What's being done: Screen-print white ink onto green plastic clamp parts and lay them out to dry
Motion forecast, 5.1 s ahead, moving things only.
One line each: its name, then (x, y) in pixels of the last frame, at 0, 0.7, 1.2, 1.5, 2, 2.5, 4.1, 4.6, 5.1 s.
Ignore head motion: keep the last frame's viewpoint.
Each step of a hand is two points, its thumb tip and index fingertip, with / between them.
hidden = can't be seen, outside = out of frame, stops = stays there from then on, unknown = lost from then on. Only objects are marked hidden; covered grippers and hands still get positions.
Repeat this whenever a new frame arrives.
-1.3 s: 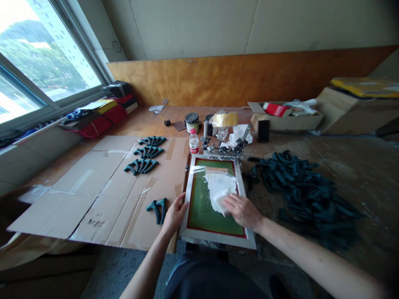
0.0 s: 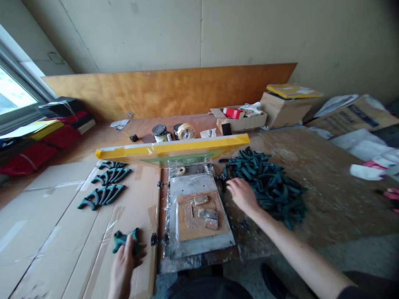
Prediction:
green mesh printing screen frame: (178, 154) (178, 154) (178, 154) (181, 174) (188, 214) (189, 215) (197, 149) (197, 149) (194, 204)
small ink squeegee: hidden hidden hidden hidden (194, 185) (198, 206) hidden hidden (194, 171)
green plastic clamp part: (122, 240) hidden hidden hidden (106, 261) stops
green plastic clamp part: hidden (261, 182) (191, 213) (192, 211) hidden hidden (93, 283) stops
green plastic clamp part: hidden hidden hidden hidden hidden hidden (255, 206) (199, 209) hidden
right hand: (233, 191)/(227, 188) (257, 182)/(257, 180) (202, 209)/(192, 205) (206, 208)/(195, 206) (193, 189)/(192, 185) (204, 208)/(199, 213) (257, 213)/(257, 214) (201, 207)/(197, 207) (217, 193)/(213, 188)

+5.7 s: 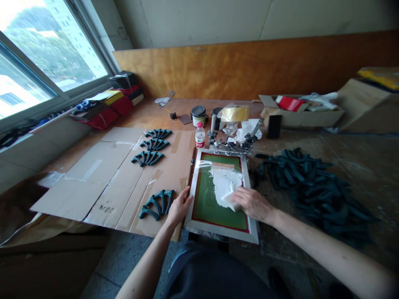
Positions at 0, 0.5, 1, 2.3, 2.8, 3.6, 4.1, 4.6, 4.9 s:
green mesh printing screen frame: (221, 194) (222, 195) (245, 145) (249, 134) (249, 134) (249, 134) (251, 133) (223, 195) (222, 193)
small ink squeegee: (231, 200) (233, 191) (241, 132) hidden hidden hidden hidden (235, 170) (230, 193)
green plastic clamp part: (170, 199) (170, 199) (170, 199) (170, 199) (170, 199) (151, 174) stops
green plastic clamp part: (163, 199) (163, 199) (163, 199) (163, 199) (163, 199) (145, 172) stops
green plastic clamp part: (155, 203) (155, 203) (155, 203) (155, 203) (155, 204) (140, 171) (140, 174) stops
green plastic clamp part: (148, 212) (148, 212) (148, 212) (148, 212) (147, 212) (133, 171) (134, 175) stops
green plastic clamp part: hidden hidden (231, 193) hidden (141, 220) (127, 174) stops
green plastic clamp part: hidden hidden hidden (274, 181) (259, 183) (226, 186) (225, 193) hidden hidden
left hand: (192, 196)/(189, 188) (192, 195)/(188, 187) (179, 138)/(193, 142) unknown
right hand: (239, 197)/(235, 202) (235, 193)/(228, 188) (249, 177)/(253, 179) (268, 175)/(274, 180) unknown

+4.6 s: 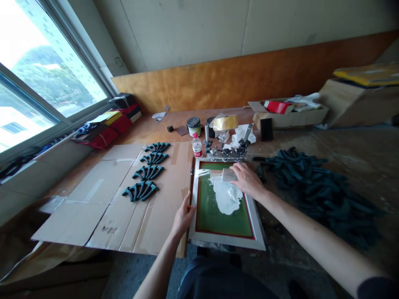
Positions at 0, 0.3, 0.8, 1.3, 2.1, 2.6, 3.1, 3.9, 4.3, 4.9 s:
green mesh printing screen frame: (224, 202) (223, 200) (224, 201) (231, 168) (234, 140) (234, 140) (229, 194) (223, 201) (224, 202) (226, 144)
small ink squeegee: (229, 175) (227, 199) (232, 208) (227, 149) (227, 149) (227, 149) (227, 149) (226, 199) (226, 173) hidden
green plastic clamp part: hidden hidden hidden (230, 199) (189, 207) (173, 210) stops
green plastic clamp part: hidden hidden hidden hidden (300, 170) (242, 195) hidden hidden hidden (227, 190)
left hand: (195, 204)/(189, 193) (194, 205)/(190, 195) (195, 204)/(191, 195) (176, 159)/(189, 162) unknown
right hand: (233, 179)/(232, 172) (236, 197)/(233, 201) (236, 206)/(230, 205) unknown

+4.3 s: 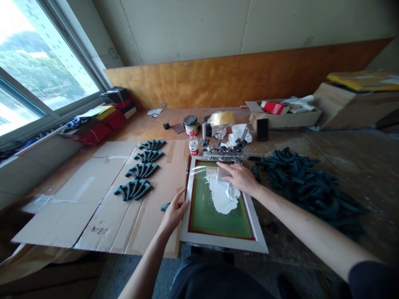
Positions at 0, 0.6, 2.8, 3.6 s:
green mesh printing screen frame: (220, 202) (224, 143) (223, 196) (219, 200)
small ink squeegee: (223, 173) hidden (225, 164) (224, 199)
green plastic clamp part: hidden (223, 190) (156, 217) (156, 217)
left hand: (189, 199)/(185, 190) (204, 179)/(208, 185) (182, 190)/(187, 190) (189, 206)/(188, 199)
right hand: (226, 177)/(221, 165) (230, 196)/(232, 199) unknown

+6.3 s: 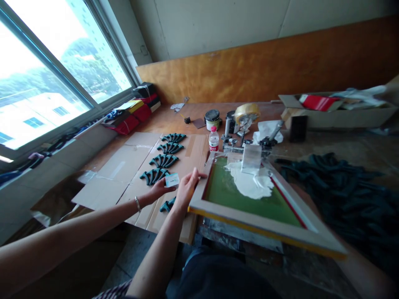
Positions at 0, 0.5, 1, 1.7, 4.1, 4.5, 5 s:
green mesh printing screen frame: (249, 191) (238, 201) (237, 202) (269, 152) (238, 200) (235, 198) (237, 201)
small ink squeegee: (251, 159) (245, 185) (246, 211) (254, 138) (246, 172) (244, 203) (249, 199)
left hand: (197, 170)/(206, 176) (205, 198)/(204, 189) (206, 198)/(204, 189) (197, 143)/(207, 150) (208, 201)/(203, 189) stops
right hand: (277, 190)/(268, 184) (248, 191)/(246, 193) (259, 213)/(245, 210) (260, 189)/(266, 191) (255, 177)/(255, 166) (260, 209)/(251, 212) (254, 204)/(244, 200)

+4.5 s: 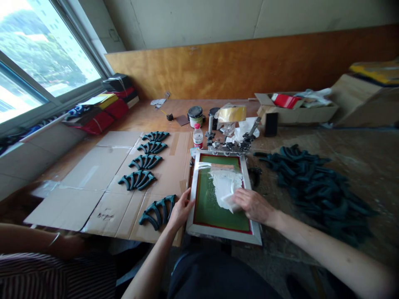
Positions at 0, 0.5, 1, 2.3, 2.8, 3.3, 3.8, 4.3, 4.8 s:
green mesh printing screen frame: (221, 195) (223, 198) (251, 156) (224, 140) (224, 140) (224, 140) (224, 140) (234, 197) (224, 197)
small ink squeegee: (231, 201) (235, 197) (235, 137) (235, 137) (235, 137) (235, 137) (235, 137) (235, 137) (233, 198)
green plastic clamp part: (171, 203) (171, 203) (171, 203) (171, 203) (170, 204) (140, 201) (141, 206) stops
green plastic clamp part: (164, 208) (164, 208) (164, 208) (164, 208) (162, 205) (134, 199) (135, 203) stops
green plastic clamp part: (156, 211) (156, 211) (156, 211) (156, 211) (154, 208) (126, 197) (128, 203) stops
green plastic clamp part: (148, 218) (148, 218) (148, 218) (148, 218) (146, 215) (118, 198) (120, 205) stops
green plastic clamp part: hidden hidden (231, 194) hidden (137, 226) (109, 202) (112, 208) stops
green plastic clamp part: hidden hidden hidden hidden hidden (235, 189) (228, 193) hidden hidden
left hand: (194, 200)/(191, 189) (195, 199)/(190, 189) (177, 145)/(192, 150) unknown
right hand: (243, 202)/(236, 205) (239, 198)/(229, 195) (247, 174)/(250, 176) unknown

